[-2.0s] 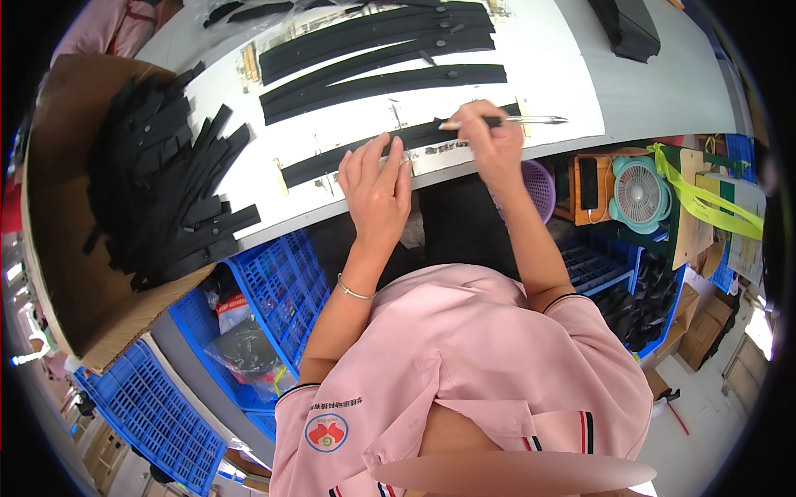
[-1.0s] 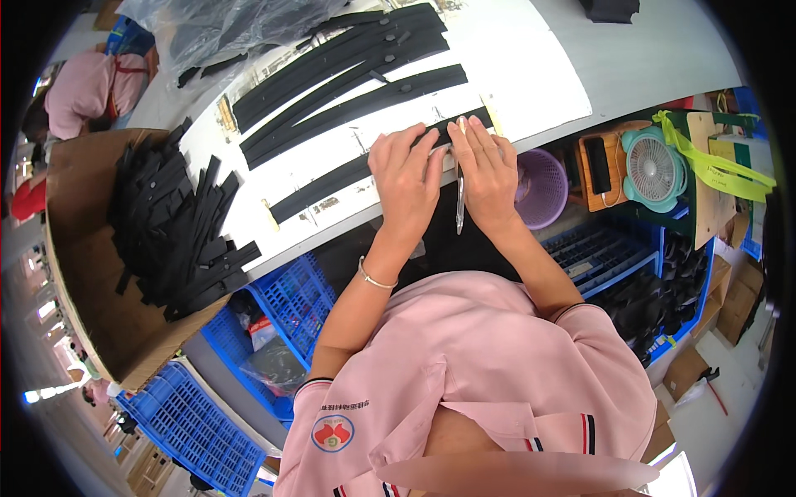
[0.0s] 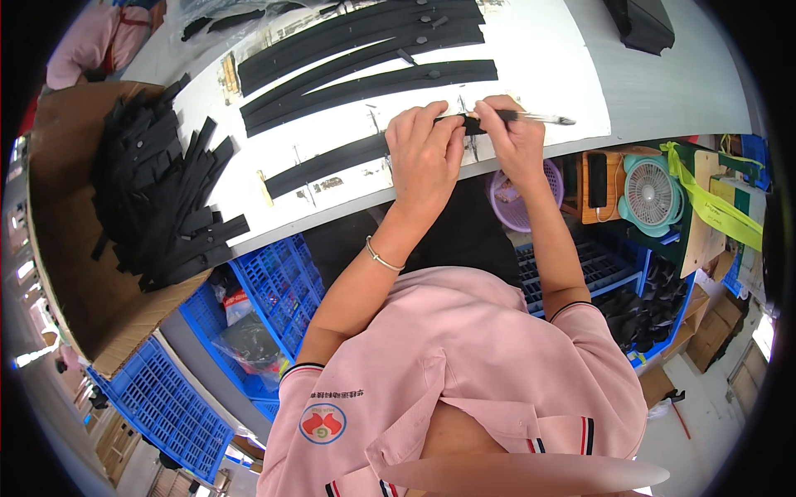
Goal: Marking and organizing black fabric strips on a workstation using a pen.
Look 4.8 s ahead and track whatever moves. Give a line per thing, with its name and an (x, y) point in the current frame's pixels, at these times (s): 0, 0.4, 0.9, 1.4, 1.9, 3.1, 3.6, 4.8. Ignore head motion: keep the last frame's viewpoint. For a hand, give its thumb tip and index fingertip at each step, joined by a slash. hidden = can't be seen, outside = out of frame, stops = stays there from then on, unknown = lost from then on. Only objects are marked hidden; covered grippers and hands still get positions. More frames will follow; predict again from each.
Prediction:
clear pen with black grip: (519, 116) (516, 114) (554, 116) (546, 109) (540, 114) (524, 175) (360, 132) (399, 135)
black zipper strip: (387, 143) (385, 143) (380, 117) (364, 73) stops
black zipper strip: hidden hidden hidden (195, 189) (264, 177) (371, 147) stops
left hand: (457, 132)/(457, 122) (457, 133)/(454, 122) (454, 129)/(443, 100) (286, 134)/(277, 110) (340, 135)/(341, 128) (334, 195)/(309, 169) stops
right hand: (478, 107)/(479, 114) (473, 113)/(476, 121) (518, 106)/(509, 115) (509, 98)/(502, 104) (503, 94)/(495, 81) (510, 133)/(509, 113) (320, 146)/(323, 144) (366, 139)/(364, 146)

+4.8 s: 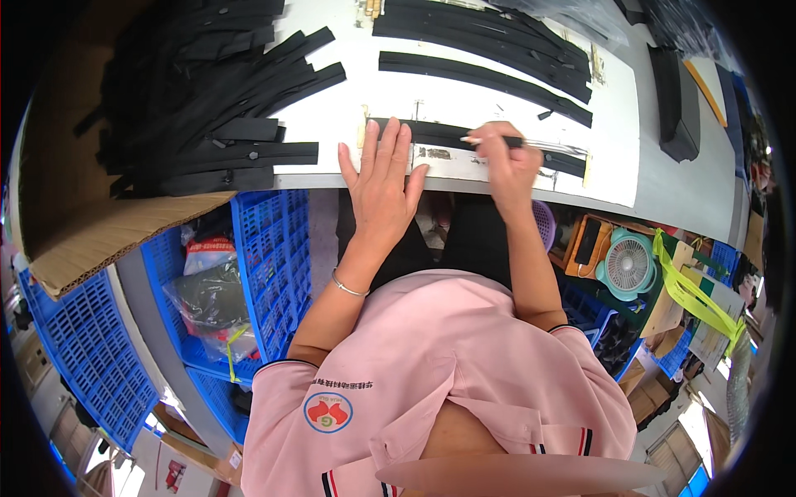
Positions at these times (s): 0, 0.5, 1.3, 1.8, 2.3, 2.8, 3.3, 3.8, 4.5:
clear pen with black grip: (514, 143) (539, 144) (533, 150) (604, 170) (584, 164) (580, 163) (605, 177) (605, 173) (587, 175)
black zipper strip: (478, 139) (482, 142) (483, 141) (488, 143) (483, 145) (478, 142) (480, 108) (486, 87) (486, 87)
black zipper strip: hidden hidden hidden hidden hidden hidden (222, 156) (222, 156) (379, 145)
left hand: (421, 167)/(406, 129) (421, 166)/(407, 127) (481, 153)/(483, 144) (479, 153)/(482, 146) (541, 165)/(544, 158) (539, 164)/(542, 156) (534, 152)/(537, 118) (335, 175)/(357, 132) (446, 146)/(457, 132)
right hand: (485, 131)/(474, 136) (507, 129)/(504, 138) (500, 139)/(500, 150) (577, 151)/(565, 153) (562, 146)/(554, 151) (556, 151)/(551, 158) (585, 158)/(571, 159) (583, 154)/(572, 153) (571, 151)/(571, 137)

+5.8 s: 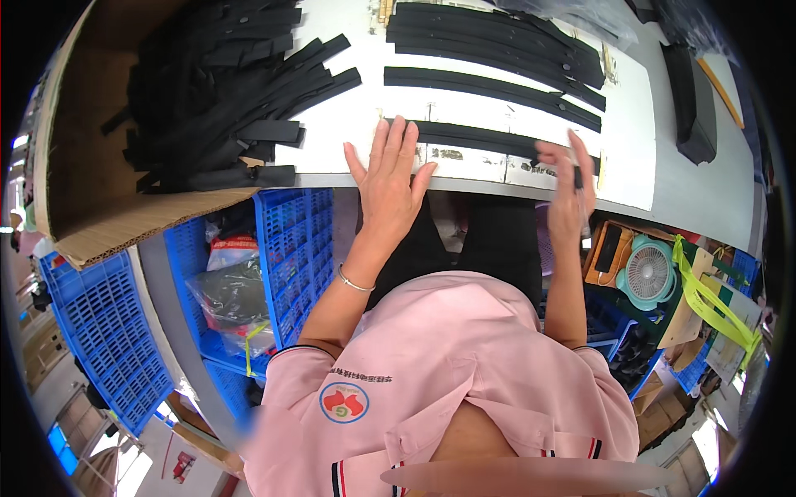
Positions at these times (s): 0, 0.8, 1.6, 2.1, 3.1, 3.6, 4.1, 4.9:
clear pen with black grip: (580, 188) (483, 127) (571, 143) (554, 143) (599, 163) (606, 161) (603, 164) (622, 178)
black zipper strip: (494, 140) hidden (491, 140) (496, 141) (499, 143) (504, 143) (501, 145) (501, 86)
right hand: (557, 157)/(558, 135) (445, 116)/(444, 121) (529, 124)/(517, 130) (523, 128)/(517, 135) (564, 146)/(554, 154) (581, 143)/(572, 152) (577, 151)/(570, 159) (607, 153)/(597, 142)

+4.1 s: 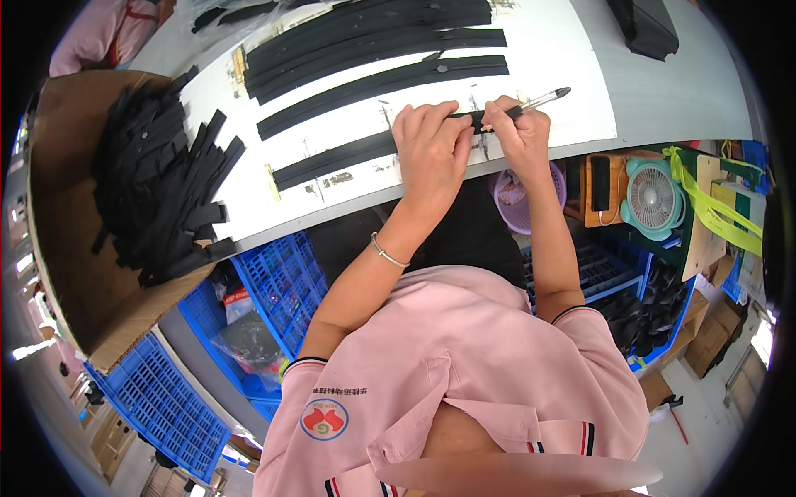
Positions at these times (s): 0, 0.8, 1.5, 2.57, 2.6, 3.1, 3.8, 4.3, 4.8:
clear pen with black grip: (526, 107) (558, 113) (530, 110) (522, 119) (521, 117) (503, 175) (533, 170) (404, 157) (366, 141)
black zipper strip: (392, 142) (380, 76) stops
black zipper strip: hidden (181, 184) (184, 205) (213, 185) (231, 194) (356, 140) (381, 146) (371, 151) (357, 157)
left hand: (467, 133)/(464, 123) (445, 87)/(430, 61) (240, 165)/(226, 163) (274, 133)/(270, 123) (306, 131)/(302, 117) (409, 141)/(410, 123) (351, 195)/(317, 167) (357, 192)/(315, 165) (359, 192)/(312, 165)
right hand: (486, 107)/(486, 117) (528, 91)/(513, 84) (501, 82)/(496, 69) (492, 86)/(488, 75) (491, 87)/(489, 76) (490, 144)/(491, 123) (525, 132)/(522, 118) (349, 155)/(342, 141) (327, 147)/(332, 145)

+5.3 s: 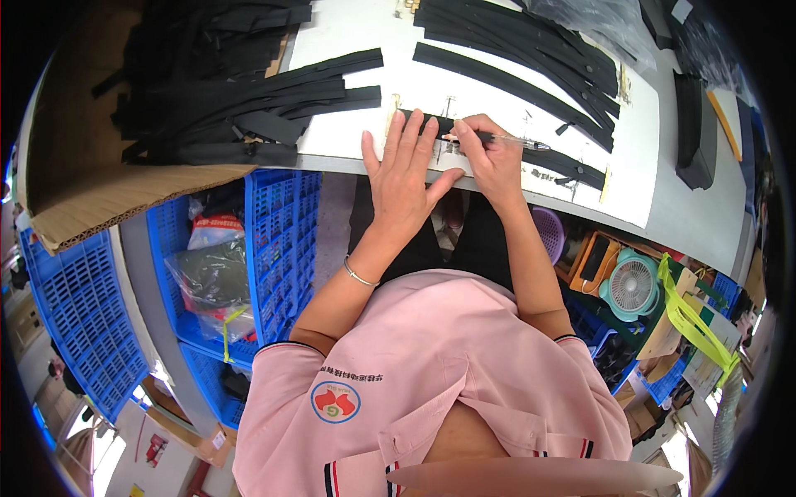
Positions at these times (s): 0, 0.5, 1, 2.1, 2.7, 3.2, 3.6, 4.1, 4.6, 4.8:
clear pen with black grip: (498, 139) (522, 150) (569, 162) (606, 186) (610, 185) (602, 186) (605, 189) (622, 198) (621, 192) (622, 188)
black zipper strip: (508, 145) (505, 146) (507, 146) hidden (510, 148) (506, 147) (507, 146) (508, 141) (528, 85) (528, 85)
right hand: (456, 127)/(454, 130) (481, 130)/(476, 130) (536, 140)/(532, 144) (574, 162)/(566, 166) (588, 162)/(582, 164) (585, 163)/(580, 165) (584, 170)/(578, 175) (602, 177)/(594, 180) (602, 169)/(594, 169) (604, 164)/(594, 166)

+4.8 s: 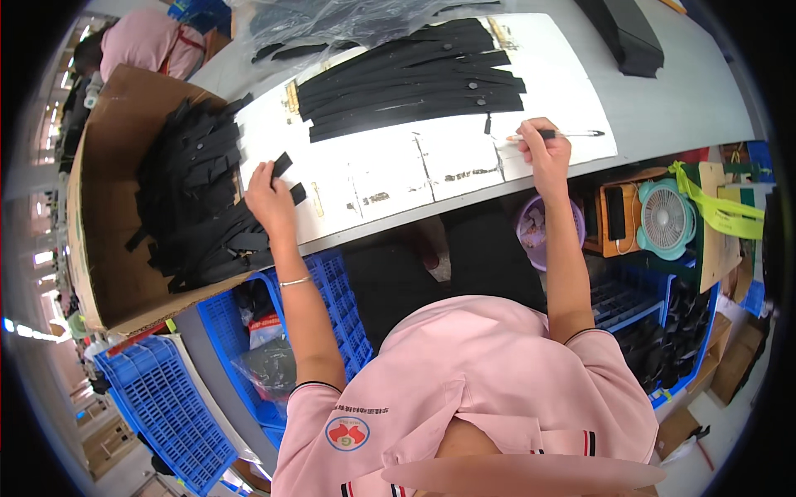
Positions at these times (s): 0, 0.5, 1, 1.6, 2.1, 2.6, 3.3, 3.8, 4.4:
clear pen with black grip: (558, 134) (539, 124) (504, 151) (492, 199) (530, 192) (549, 187) (402, 155) (405, 155) (438, 157)
black zipper strip: (236, 207) (240, 203) (324, 213) (441, 199) (433, 185) (409, 179) (378, 184) (381, 182) (385, 180)
left hand: (279, 177)/(274, 160) (277, 158)/(269, 153) (369, 145)/(360, 136) (425, 183)/(413, 154) (395, 194)/(367, 170) (386, 203)/(349, 182) (393, 207)/(355, 186) unknown
right hand: (525, 124)/(520, 133) (508, 115)/(505, 120) (500, 136)/(502, 129) (482, 174)/(493, 159) (517, 162)/(524, 146) (529, 163)/(533, 141) (367, 164)/(371, 167) (369, 168)/(374, 171) (400, 159)/(399, 169)

